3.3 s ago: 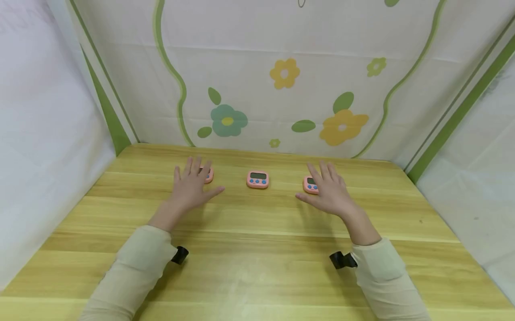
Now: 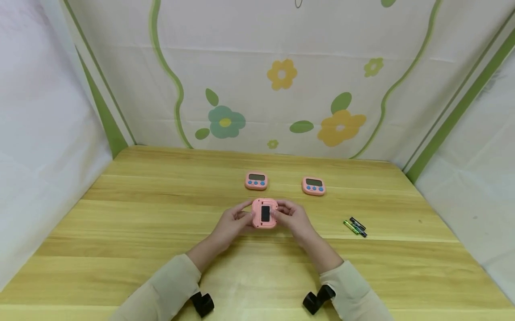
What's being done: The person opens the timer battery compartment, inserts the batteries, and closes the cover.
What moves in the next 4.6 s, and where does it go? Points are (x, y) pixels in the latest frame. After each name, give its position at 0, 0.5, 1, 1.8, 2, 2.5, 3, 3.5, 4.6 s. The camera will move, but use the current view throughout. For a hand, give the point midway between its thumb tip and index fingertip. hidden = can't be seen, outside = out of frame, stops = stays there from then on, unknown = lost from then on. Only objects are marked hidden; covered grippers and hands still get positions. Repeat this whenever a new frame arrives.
pink digital timer: (265, 214) (264, 222) (264, 224) (263, 225) (264, 225) (265, 223) stops
pink battery cover: (257, 213) (256, 221) (255, 222) (253, 223) (253, 222) (253, 222) (247, 223) (247, 224) hidden

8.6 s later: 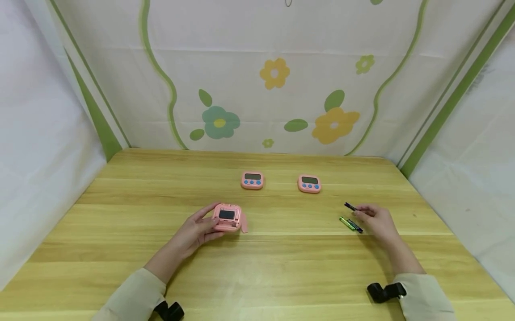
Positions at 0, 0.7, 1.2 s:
pink digital timer: (228, 218) (230, 216) (239, 211)
black AAA battery: (352, 209) (300, 198) (279, 197)
left hand: (217, 213) (220, 212) (230, 207)
right hand: (356, 211) (304, 201) (281, 200)

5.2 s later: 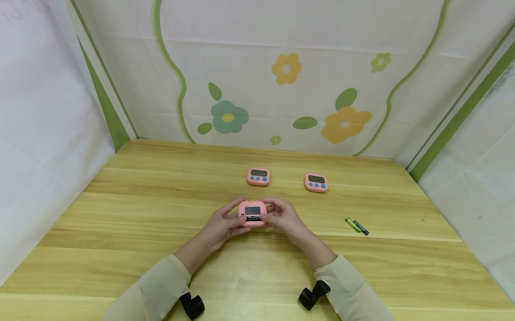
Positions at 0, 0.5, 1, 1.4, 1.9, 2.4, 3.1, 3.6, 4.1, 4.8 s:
pink digital timer: (253, 213) (251, 213) (251, 213) (246, 217) (234, 206) stops
black AAA battery: (253, 218) (253, 219) (253, 218) (248, 224) (238, 209) stops
left hand: (245, 210) (243, 211) (243, 210) (243, 208) (227, 198) stops
right hand: (260, 211) (259, 211) (259, 209) (254, 208) (255, 211) (248, 218) (247, 222) (247, 221) (249, 221) (253, 218)

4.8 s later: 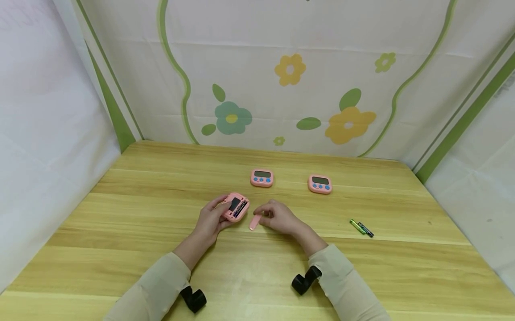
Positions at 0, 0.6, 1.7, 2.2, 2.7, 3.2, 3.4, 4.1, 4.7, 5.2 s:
pink digital timer: (236, 208) (236, 207) (235, 207) (235, 208) (240, 211) (247, 212) (250, 213) stops
pink battery cover: (255, 222) (255, 221) (262, 216) (270, 214) (269, 218) (261, 212) stops
black AAA battery: (240, 210) (240, 209) (240, 208) (241, 208) (248, 211) (255, 212) (257, 213) hidden hidden hidden
left hand: (228, 200) (228, 200) (227, 201) (228, 200) (234, 203) (240, 207) (242, 208) stops
right hand: (256, 219) (258, 221) (263, 216) (268, 212) (267, 212) (261, 208) stops

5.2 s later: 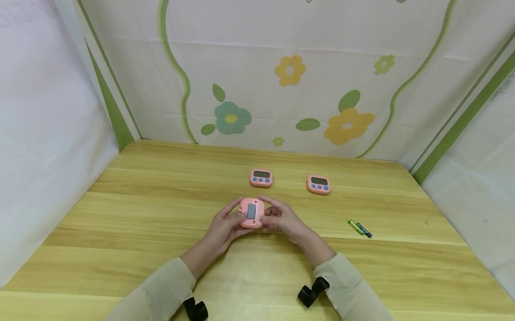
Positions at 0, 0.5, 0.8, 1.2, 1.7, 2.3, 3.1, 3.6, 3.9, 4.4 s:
pink digital timer: (252, 213) (255, 210) (252, 209) (251, 213) (254, 212) (254, 210) (253, 206) (251, 203) (233, 190) (213, 173)
left hand: (243, 208) (244, 208) (244, 206) (243, 206) (243, 208) (243, 208) (243, 205) (240, 202) (222, 188) (202, 171)
right hand: (259, 209) (264, 205) (259, 209) (255, 216) (256, 215) (260, 211) (262, 205) (264, 204) (276, 205) (293, 206)

